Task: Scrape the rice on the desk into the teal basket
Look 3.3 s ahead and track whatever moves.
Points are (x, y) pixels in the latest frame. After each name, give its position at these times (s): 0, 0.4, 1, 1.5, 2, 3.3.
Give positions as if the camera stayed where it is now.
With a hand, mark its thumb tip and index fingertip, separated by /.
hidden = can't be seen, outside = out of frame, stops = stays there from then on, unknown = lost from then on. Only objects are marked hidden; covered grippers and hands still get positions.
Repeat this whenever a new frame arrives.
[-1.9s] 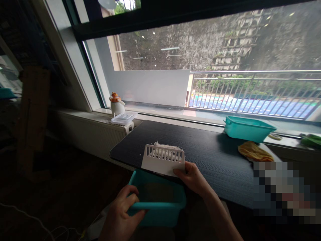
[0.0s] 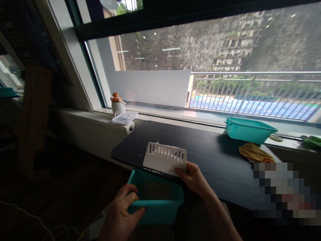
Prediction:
white slotted plastic scraper: (165, 158) (164, 160) (164, 149) (159, 156) (159, 156) (169, 153)
pile of white rice: (166, 145) (165, 146) (155, 160) (162, 148) (162, 147) (157, 161)
left hand: (142, 204)/(137, 211) (141, 203)/(136, 209) (138, 202)/(134, 208) (135, 203)/(131, 209) (136, 203)/(132, 209) (139, 203)/(135, 209)
right hand: (175, 169)/(172, 165) (175, 170)/(171, 167) (171, 162)/(169, 159) (167, 167)/(166, 166) (168, 167)/(165, 165) (177, 165)/(174, 162)

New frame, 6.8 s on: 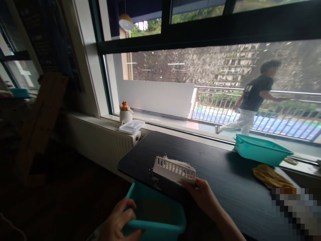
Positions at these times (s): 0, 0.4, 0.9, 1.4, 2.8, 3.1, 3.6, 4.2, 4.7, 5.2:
white slotted plastic scraper: (174, 171) (169, 163) (166, 174) (172, 180) (201, 177) (220, 188) (228, 201) (223, 196) (220, 190) (222, 202)
teal plastic basket: (156, 214) (156, 214) (155, 217) (162, 220) (177, 230) (183, 235) (189, 240) (186, 239) (185, 238) (183, 237)
left hand: (136, 226)/(132, 231) (136, 225)/(132, 231) (135, 225)/(133, 230) (142, 229)/(139, 236) (158, 239)/outside outside outside outside outside outside
right hand: (184, 183)/(180, 181) (178, 175)/(175, 175) (178, 184)/(174, 185) (182, 193)/(178, 196) (213, 189)/(207, 185) (233, 203)/(226, 197) (243, 219)/(235, 211) (238, 216)/(230, 207) (234, 207)/(227, 198) (237, 220)/(229, 211)

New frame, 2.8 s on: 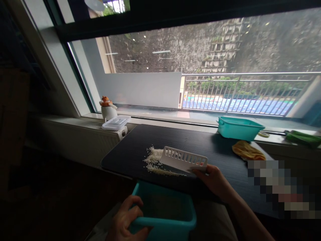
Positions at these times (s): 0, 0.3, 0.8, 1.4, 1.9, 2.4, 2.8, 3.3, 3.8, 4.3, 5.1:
white slotted plastic scraper: (184, 161) (201, 168) (207, 177) (203, 174) (201, 170) (201, 180) (201, 180) (193, 167) (181, 167) (194, 181) (180, 167)
teal plastic basket: (163, 212) (168, 214) (173, 218) (171, 217) (170, 217) (167, 216) stops
left hand: (145, 224)/(140, 227) (149, 224)/(145, 229) (154, 229)/(147, 233) (151, 229)/(146, 231) (148, 229)/(144, 233) (150, 228)/(143, 232) (149, 228)/(143, 232) (145, 227)/(142, 232) stops
right hand: (194, 170)/(190, 167) (212, 179)/(207, 174) (220, 191)/(214, 185) (215, 189)/(209, 183) (211, 182)/(207, 175) (213, 192)/(208, 186) (213, 191)/(208, 188) (203, 179)/(199, 174) (192, 177)/(188, 173) (206, 190)/(201, 186) (191, 176)/(186, 171)

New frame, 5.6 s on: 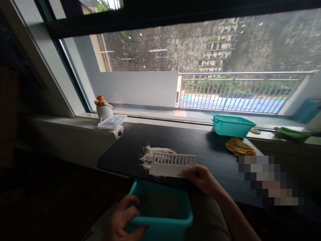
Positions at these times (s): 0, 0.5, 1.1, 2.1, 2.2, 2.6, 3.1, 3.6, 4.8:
white slotted plastic scraper: (173, 165) (172, 169) (178, 160) (184, 168) (185, 169) (183, 171) (183, 166) (183, 169) (182, 170)
right hand: (184, 173)/(180, 169) (185, 177)/(179, 170) (187, 170)/(183, 164) (196, 177)/(192, 171) (196, 177)/(192, 171) (195, 179)/(191, 172) (195, 176)/(191, 171) (195, 178)/(190, 172) (192, 178)/(188, 174)

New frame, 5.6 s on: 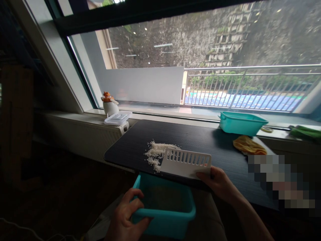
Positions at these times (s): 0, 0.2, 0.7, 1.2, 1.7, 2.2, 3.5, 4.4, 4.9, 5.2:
white slotted plastic scraper: (186, 164) (185, 167) (185, 165) (185, 164) (185, 162) (182, 163) (178, 164) (173, 162) (178, 155) (176, 159)
right hand: (197, 173)/(193, 169) (197, 174)/(192, 169) (197, 174)/(192, 169) (197, 173)/(192, 167) (196, 171)/(192, 166) (193, 171)/(189, 165) (190, 173)/(186, 169) (184, 171)/(179, 166) (188, 165)/(185, 161) (186, 169)/(182, 163)

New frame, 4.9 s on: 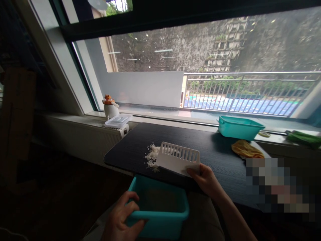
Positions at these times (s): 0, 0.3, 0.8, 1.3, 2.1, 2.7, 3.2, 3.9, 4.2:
white slotted plastic scraper: (178, 159) (176, 163) (175, 165) (174, 166) (174, 167) (173, 166) (172, 167) (169, 165) (175, 157)
pile of white rice: (153, 155) (153, 155) (154, 154) (154, 153) (155, 153) (157, 151) (158, 151) (159, 150) (152, 155)
right hand: (187, 169)/(185, 165) (186, 173)/(182, 167) (186, 174)/(181, 169) (186, 175)/(181, 169) (186, 176)/(180, 170) (184, 174)/(180, 169) (185, 175)/(179, 169) (181, 173)/(176, 169) (184, 168)/(181, 164)

